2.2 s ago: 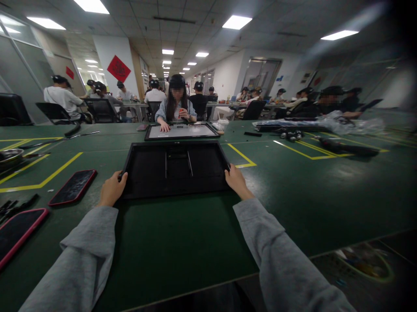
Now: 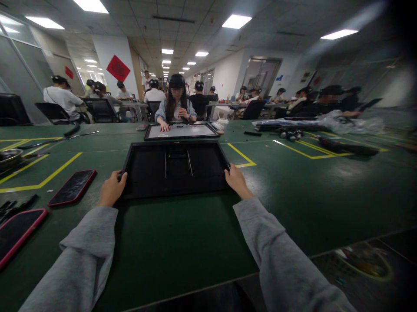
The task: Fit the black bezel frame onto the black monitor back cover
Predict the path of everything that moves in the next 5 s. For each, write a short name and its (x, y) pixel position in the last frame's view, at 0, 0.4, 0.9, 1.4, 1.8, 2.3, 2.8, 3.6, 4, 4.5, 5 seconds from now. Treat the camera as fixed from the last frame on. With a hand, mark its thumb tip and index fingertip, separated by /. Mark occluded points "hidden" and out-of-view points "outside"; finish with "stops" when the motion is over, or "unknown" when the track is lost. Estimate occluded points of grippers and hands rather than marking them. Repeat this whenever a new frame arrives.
black bezel frame: (176, 168) (176, 168) (176, 168) (176, 168) (176, 168) (176, 168) (176, 168) (175, 148) (175, 148) (175, 164) (175, 169)
left hand: (127, 174)/(121, 172) (127, 174)/(121, 173) (127, 174)/(121, 172) (127, 174)/(121, 173) (127, 174)/(121, 172) (127, 174)/(121, 172) (127, 175)/(121, 172) (112, 169)/(106, 160) (113, 167)/(107, 158) (123, 173)/(121, 168) (126, 176)/(121, 175)
right hand: (227, 170)/(228, 165) (227, 170)/(229, 165) (227, 170)/(229, 166) (227, 170)/(229, 165) (227, 170)/(229, 166) (228, 171)/(229, 166) (230, 171)/(227, 167) (239, 161)/(247, 147) (241, 160)/(248, 146) (230, 166)/(231, 160) (229, 169)/(229, 164)

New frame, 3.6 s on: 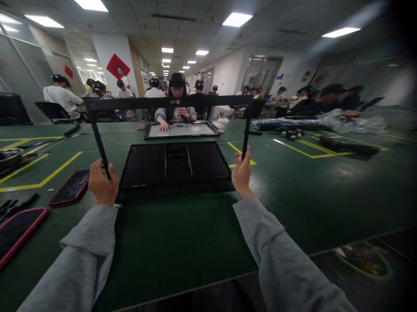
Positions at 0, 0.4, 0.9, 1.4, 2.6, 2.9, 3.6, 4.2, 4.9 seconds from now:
black bezel frame: (175, 147) (175, 147) (175, 164) (175, 168) (223, 164) (242, 163) (187, 164) (177, 153) (173, 147)
black monitor back cover: (177, 168) (177, 168) (177, 168) (177, 168) (223, 166) (242, 164) (187, 166) (176, 167) (176, 167)
left hand: (112, 168)/(106, 159) (113, 166)/(106, 157) (123, 172)/(120, 168) (125, 175)/(120, 174) (174, 169)/(173, 169) (206, 174)/(203, 166) unknown
right hand: (239, 160)/(247, 147) (241, 159)/(248, 145) (229, 165)/(231, 159) (228, 168)/(228, 163) (217, 168)/(217, 162) (214, 170)/(213, 166) (230, 168)/(233, 159) (235, 161)/(236, 155) (238, 158)/(242, 148)

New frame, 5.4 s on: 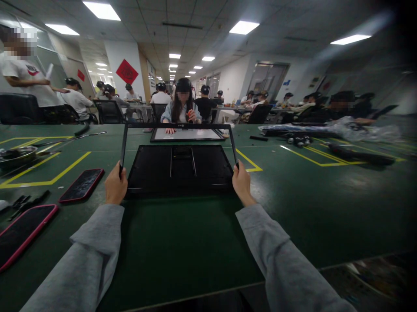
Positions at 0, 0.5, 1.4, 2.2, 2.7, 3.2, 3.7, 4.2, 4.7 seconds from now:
black bezel frame: (179, 160) (180, 166) (181, 169) (181, 169) (181, 160) (182, 151) (182, 169) (188, 169) (256, 167)
black monitor back cover: (181, 170) (181, 170) (181, 170) (181, 170) (181, 170) (181, 170) (181, 170) (189, 170) (256, 168)
left hand: (125, 170)/(121, 161) (129, 175)/(127, 170) (130, 175)/(128, 175) (132, 177)/(127, 175) (126, 170)/(123, 163) (122, 168)/(116, 158) (132, 176)/(130, 174) (141, 175)/(142, 176) (220, 180)/(220, 178)
right hand: (236, 167)/(238, 160) (232, 172)/(231, 167) (232, 171)/(232, 167) (233, 173)/(233, 169) (239, 167)/(243, 156) (244, 165)/(254, 151) (233, 175)/(235, 166) (235, 171)/(240, 164) (230, 170)/(230, 166)

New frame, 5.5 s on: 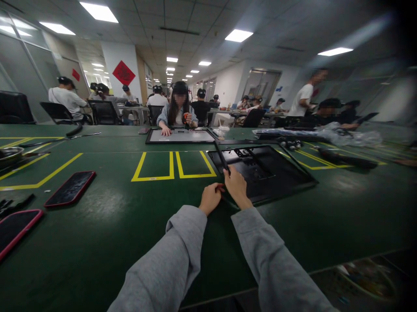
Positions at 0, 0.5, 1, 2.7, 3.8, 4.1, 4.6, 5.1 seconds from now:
black bezel frame: (262, 166) (266, 172) (265, 174) (176, 181) (180, 168) (179, 178) stops
black monitor back cover: (257, 172) (257, 172) (257, 172) (175, 181) (179, 180) stops
left hand: (219, 189)/(225, 186) (221, 190)/(226, 187) (215, 187)/(221, 183) (121, 173)/(118, 171) (119, 168)/(113, 155) (127, 176)/(125, 170) stops
right hand: (226, 171)/(228, 168) (232, 174)/(233, 170) (227, 182)/(225, 169) (232, 177)/(233, 174) (240, 167)/(245, 160) (232, 175)/(233, 171) stops

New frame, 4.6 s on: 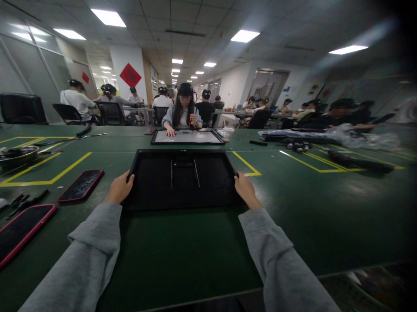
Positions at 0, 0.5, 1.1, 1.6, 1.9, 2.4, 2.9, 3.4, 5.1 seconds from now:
black bezel frame: (184, 178) (184, 178) (183, 178) (184, 178) (185, 178) (182, 178) (183, 178) (183, 177) (183, 159)
left hand: (134, 176)/(131, 171) (133, 176)/(132, 171) (132, 175)/(129, 172) (133, 175)/(130, 174) (134, 174)/(133, 177) (132, 173)/(133, 177) (132, 173)/(133, 177) (133, 173)/(133, 177) (123, 169)/(115, 155)
right hand: (236, 177)/(236, 174) (237, 178)/(236, 174) (236, 177)/(236, 173) (236, 177)/(236, 174) (235, 177)/(236, 174) (235, 177)/(237, 174) (234, 177)/(237, 174) (235, 177)/(237, 174) (246, 166)/(249, 163)

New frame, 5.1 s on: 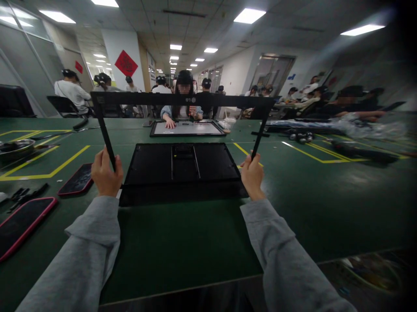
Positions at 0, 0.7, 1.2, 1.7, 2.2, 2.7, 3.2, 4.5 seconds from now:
black bezel frame: (183, 150) (184, 167) (190, 168) (243, 167) (250, 163) (261, 157) (271, 150) (256, 161)
black monitor back cover: (184, 172) (184, 172) (190, 169) (242, 167) (249, 164) (258, 159) (253, 160) (253, 160)
left hand: (122, 161)/(112, 147) (133, 169)/(133, 167) (141, 171)/(140, 165) (188, 172)/(190, 168) (159, 167)/(161, 166) (161, 169)/(164, 169) (162, 170)/(165, 170) (170, 172)/(173, 171)
right hand: (249, 157)/(251, 154) (236, 168)/(238, 168) (236, 161)/(238, 156) (194, 180)/(192, 170) (208, 176)/(208, 165) (229, 167)/(232, 168) (236, 163)/(239, 164) (216, 175)/(213, 165)

